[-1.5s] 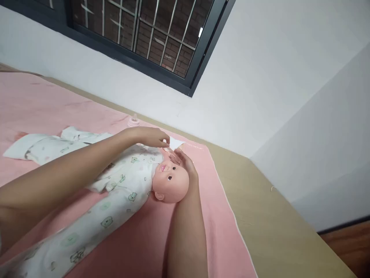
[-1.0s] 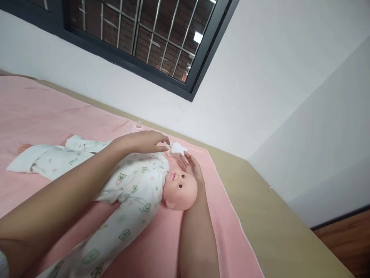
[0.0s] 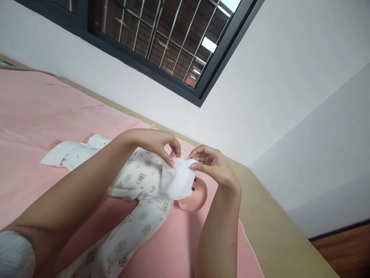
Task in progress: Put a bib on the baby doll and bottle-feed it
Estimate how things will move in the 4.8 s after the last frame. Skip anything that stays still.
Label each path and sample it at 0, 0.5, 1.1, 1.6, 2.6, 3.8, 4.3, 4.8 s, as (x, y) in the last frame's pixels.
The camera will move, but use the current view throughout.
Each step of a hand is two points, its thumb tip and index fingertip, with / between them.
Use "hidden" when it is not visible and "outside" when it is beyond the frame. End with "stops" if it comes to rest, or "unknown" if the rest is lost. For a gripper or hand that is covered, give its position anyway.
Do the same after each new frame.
white tissue: (178, 178) (186, 167) (184, 161) (182, 169) (181, 172) (182, 177) (184, 173) (185, 174)
left hand: (174, 166)/(177, 161) (185, 158)/(183, 157) (193, 153)/(190, 153) (179, 160)/(186, 171) (176, 164)/(184, 175) (179, 170)/(187, 181) (181, 165)/(189, 175) (180, 166)/(190, 177)
right hand: (189, 166)/(191, 159) (189, 154)/(191, 143) (196, 146)/(198, 139) (192, 163)/(192, 159) (190, 165)/(189, 164) stops

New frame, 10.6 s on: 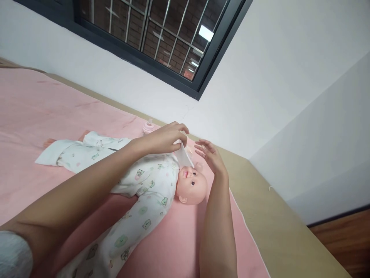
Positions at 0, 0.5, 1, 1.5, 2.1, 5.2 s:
white tissue: (183, 156) (183, 145) (199, 161) (193, 151) (183, 143) (184, 146)
baby bottle with pink handles: (149, 128) (149, 128) (149, 128) (144, 129) (143, 129) (159, 119)
left hand: (178, 143)/(182, 149) (172, 131)/(178, 127) (148, 118)/(149, 118) (146, 118)/(147, 119) (146, 118)/(147, 119) (162, 122)/(152, 104)
right hand: (202, 146)/(200, 141) (192, 141)/(194, 132) (204, 153)/(202, 152) (199, 148)/(197, 144) (191, 148)/(191, 143) unknown

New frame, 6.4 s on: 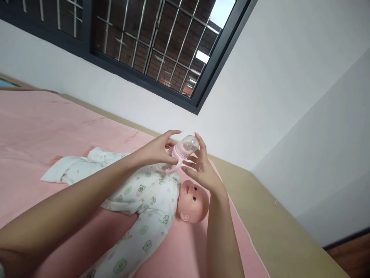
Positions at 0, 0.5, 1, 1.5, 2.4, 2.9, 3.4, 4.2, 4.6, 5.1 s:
baby bottle with pink handles: (178, 154) (186, 152) (213, 166) (208, 172) stops
clear bottle cap: (190, 144) (197, 141) (219, 159) (213, 167) stops
right hand: (181, 165)/(194, 132) (177, 162)/(201, 130) (209, 167)/(221, 154) (205, 174)/(216, 162) stops

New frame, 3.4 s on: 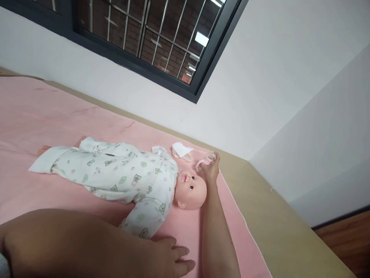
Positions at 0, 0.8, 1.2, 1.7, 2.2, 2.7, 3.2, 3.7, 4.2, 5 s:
left hand: outside outside (164, 277)/outside outside outside outside outside outside outside unknown
right hand: (203, 163)/(214, 152) (203, 163)/(213, 152) (203, 163)/(213, 152) (203, 163)/(214, 152) (202, 164)/(217, 155) (204, 164)/(217, 154) (206, 166)/(219, 155) (208, 173)/(206, 170) stops

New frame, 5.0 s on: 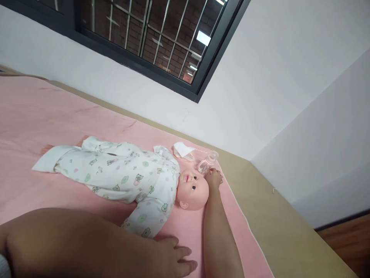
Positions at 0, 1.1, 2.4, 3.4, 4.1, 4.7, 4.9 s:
baby bottle with pink handles: (207, 164) (207, 164) (207, 164) (210, 159) (182, 143) (172, 144) (171, 144)
clear bottle cap: (214, 156) (214, 156) (214, 156) (218, 154) (195, 134) (186, 137) (186, 138)
right hand: (210, 171)/(210, 169) (209, 173)/(208, 169) (210, 172)/(209, 168) (214, 151)/(220, 148) (187, 139)/(195, 127) (180, 137)/(187, 124) (179, 139)/(185, 128)

